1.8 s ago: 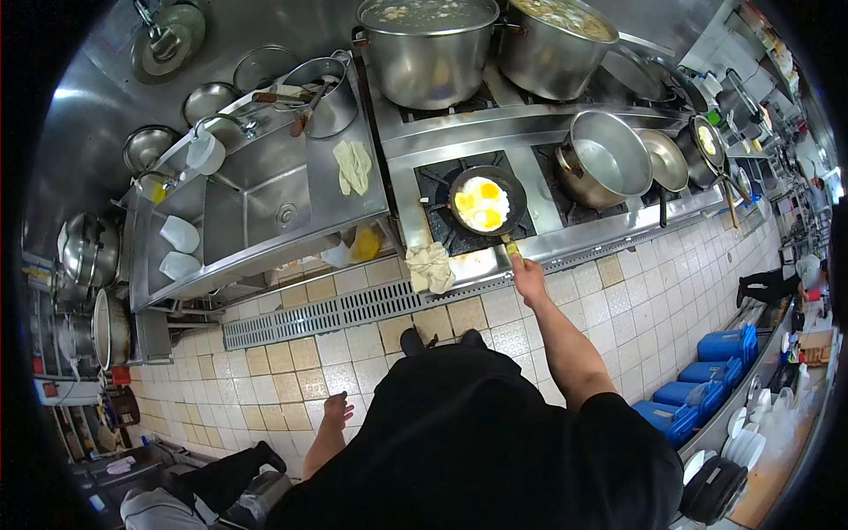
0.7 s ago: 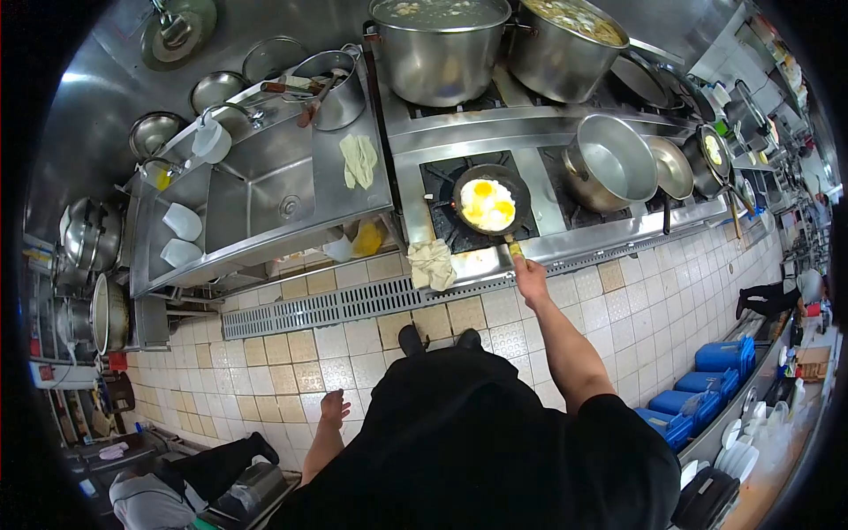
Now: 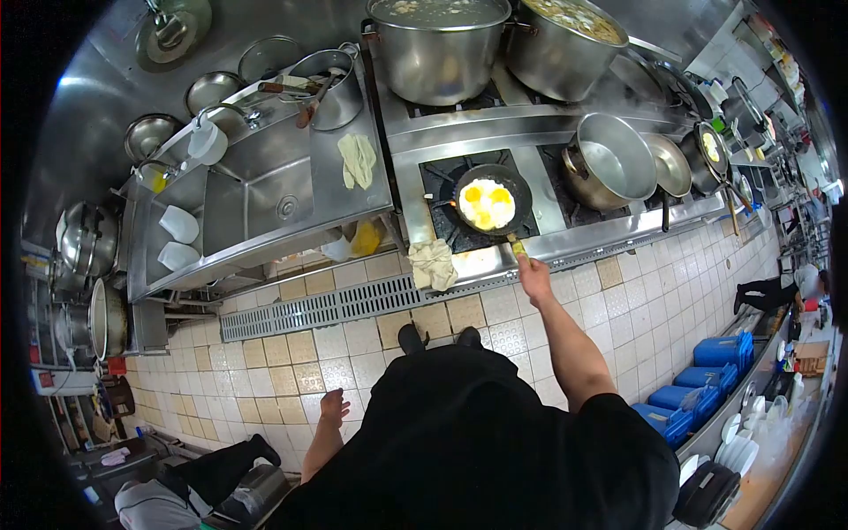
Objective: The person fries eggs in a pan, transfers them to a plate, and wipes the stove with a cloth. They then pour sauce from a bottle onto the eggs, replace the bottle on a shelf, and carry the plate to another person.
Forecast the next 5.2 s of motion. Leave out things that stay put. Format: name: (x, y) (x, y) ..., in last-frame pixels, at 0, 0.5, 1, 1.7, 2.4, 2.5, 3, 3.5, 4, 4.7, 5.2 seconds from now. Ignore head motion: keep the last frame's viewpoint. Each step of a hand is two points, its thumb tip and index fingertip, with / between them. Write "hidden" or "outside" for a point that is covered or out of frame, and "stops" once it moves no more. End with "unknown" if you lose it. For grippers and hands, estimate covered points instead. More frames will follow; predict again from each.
left hand: (341, 390)/(340, 390) (339, 385)/(338, 385) (344, 382)/(343, 383) (343, 363)/(342, 366) (358, 369)/(355, 368) (364, 364)/(362, 365) (438, 348)/(431, 351) (500, 274)/(503, 275) (488, 266)/(497, 273) (501, 316)/(507, 328) (568, 303)/(562, 311)
right hand: (519, 255)/(520, 272) (516, 254)/(515, 270) (536, 262)/(521, 275) (510, 267)/(507, 279) (528, 270)/(508, 279) (542, 277)/(521, 286) (611, 348)/(593, 351) (644, 382)/(630, 385) (675, 338)/(664, 342) (745, 251)/(743, 252) (731, 207)/(728, 207)

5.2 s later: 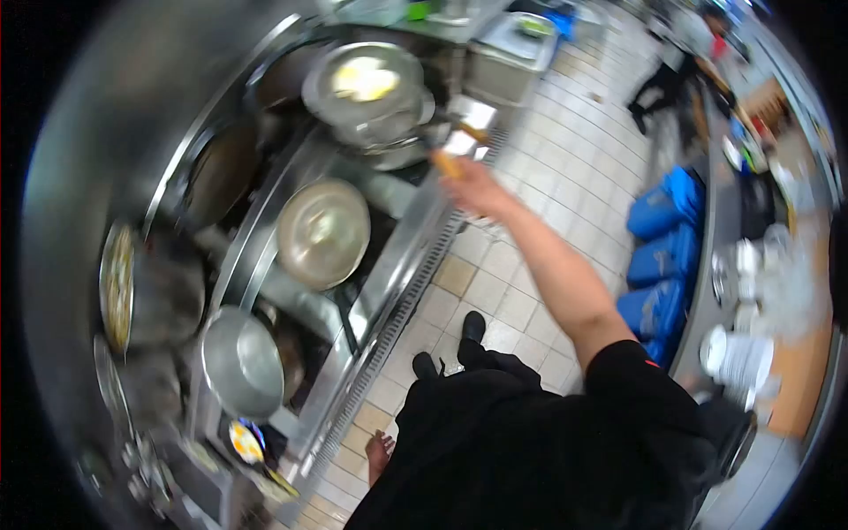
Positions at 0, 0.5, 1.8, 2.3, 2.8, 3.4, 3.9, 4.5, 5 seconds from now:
mesh strainer with wooden handle: (363, 83) (665, 237) (667, 487) (699, 419) (750, 332) (760, 238) (747, 218) (741, 189) (713, 101)
cooked fried eggs: (364, 79) (673, 236) (678, 486) (711, 408) (714, 307) (721, 155) (716, 122) (727, 129) (727, 129)
white square dish: (662, 450) (662, 450) (663, 445) (683, 394) (711, 310) (723, 155) (716, 121) (727, 129) (727, 129)
left hand: (376, 429)/(384, 431) (396, 374)/(392, 374) (654, 433)/(652, 432) (673, 381)/(672, 383) (693, 297)/(691, 299) (704, 153)/(702, 154) (704, 124)/(702, 125) (667, 142)/(662, 136) (526, 277)/(524, 286)
right hand: (442, 179)/(443, 176) (580, 405)/(587, 397) (591, 518)/(590, 523) (628, 488)/(635, 493) (700, 418)/(707, 421) (739, 306)/(738, 308) (753, 236)/(753, 243) (747, 235)/(747, 237) (719, 210)/(716, 203)

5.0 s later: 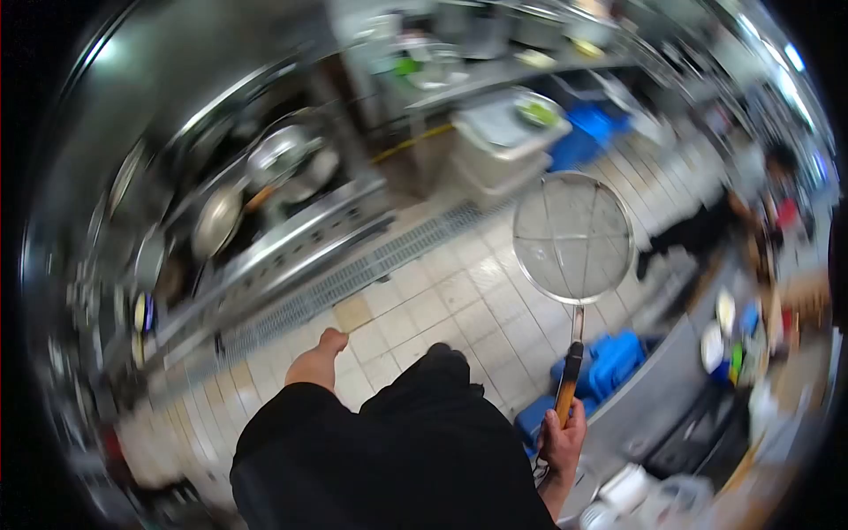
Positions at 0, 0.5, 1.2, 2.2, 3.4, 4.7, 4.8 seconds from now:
mesh strainer with wooden handle: (574, 237) (153, 195) (173, 202) (166, 209) stops
left hand: (344, 339)/(340, 345) (284, 424)/(289, 426) (239, 451)/(250, 452) (164, 459)/(173, 461) (170, 445)/(181, 448) stops
right hand: (548, 411)/(557, 401) (261, 252)/(266, 254) (261, 216)/(259, 223) (151, 333)/(158, 343) stops

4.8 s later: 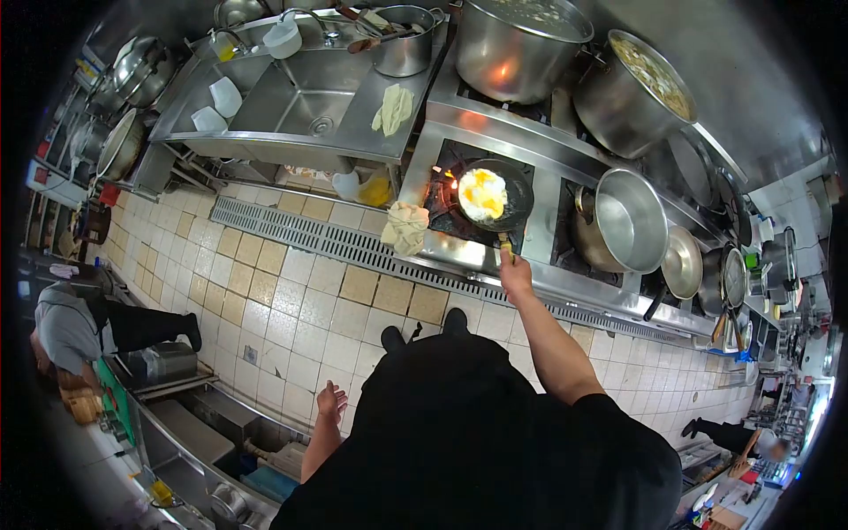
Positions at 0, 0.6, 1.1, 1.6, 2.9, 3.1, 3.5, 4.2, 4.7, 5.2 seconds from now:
black frying pan with yellow handle and eggs: (496, 195) (478, 189) (480, 200) (488, 205) (494, 193) (479, 194) stops
right hand: (502, 248)/(501, 266) (493, 242)/(491, 260) (498, 255)/(499, 274) (503, 255)/(504, 273) (506, 247)/(505, 261) (500, 250)/(502, 264) (499, 249)/(499, 264) (489, 255)/(491, 261) (487, 260)/(489, 264) (486, 264)/(488, 269)

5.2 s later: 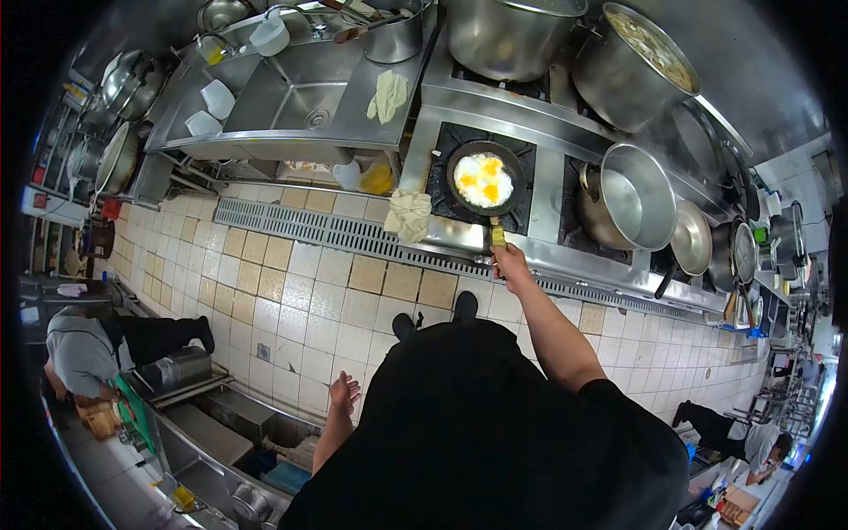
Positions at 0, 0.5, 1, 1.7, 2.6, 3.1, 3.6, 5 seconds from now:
right hand: (492, 247)/(494, 252) (501, 242)/(494, 252) (545, 245)/(503, 247) (542, 269)/(516, 277) (523, 257)/(507, 267) (510, 241)/(493, 250) (503, 239)/(491, 248) (499, 242)/(498, 253)

